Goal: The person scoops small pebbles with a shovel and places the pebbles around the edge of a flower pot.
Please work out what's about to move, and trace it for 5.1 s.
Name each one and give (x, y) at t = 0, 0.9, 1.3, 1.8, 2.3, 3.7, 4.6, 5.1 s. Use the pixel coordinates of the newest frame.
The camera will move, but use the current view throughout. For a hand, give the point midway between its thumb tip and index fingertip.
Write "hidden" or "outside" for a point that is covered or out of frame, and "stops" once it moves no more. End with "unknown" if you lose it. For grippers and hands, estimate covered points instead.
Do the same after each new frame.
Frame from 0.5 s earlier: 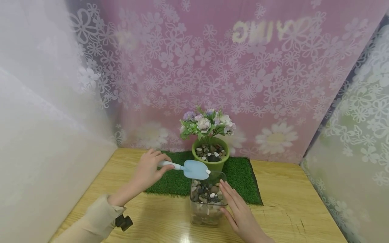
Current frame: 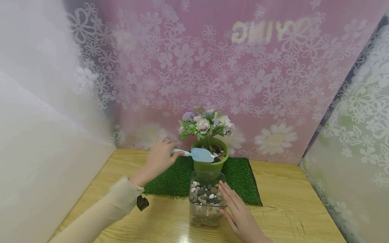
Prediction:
light blue plastic shovel: (195, 154) (205, 149) (196, 145) (184, 150) (194, 175) (205, 186) (196, 173) (187, 163)
rounded white pebble: (211, 196) (211, 196) (211, 196) (211, 196) (211, 196) hidden (214, 175) (205, 164)
left hand: (186, 152) (200, 144) (188, 144) (174, 148) (187, 168) (199, 178) (185, 169) (177, 161)

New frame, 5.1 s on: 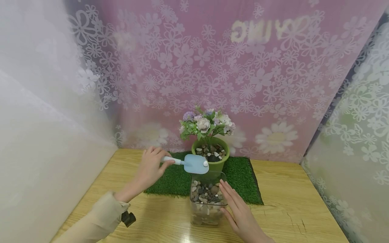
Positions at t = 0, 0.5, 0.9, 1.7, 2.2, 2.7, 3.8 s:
light blue plastic shovel: (188, 163) (190, 149) (193, 146) (190, 146) (181, 154) (161, 170) hidden
rounded white pebble: (205, 163) (205, 150) hidden hidden hidden hidden hidden
left hand: (177, 160) (182, 146) (189, 142) (182, 144) (172, 156) (153, 173) unknown

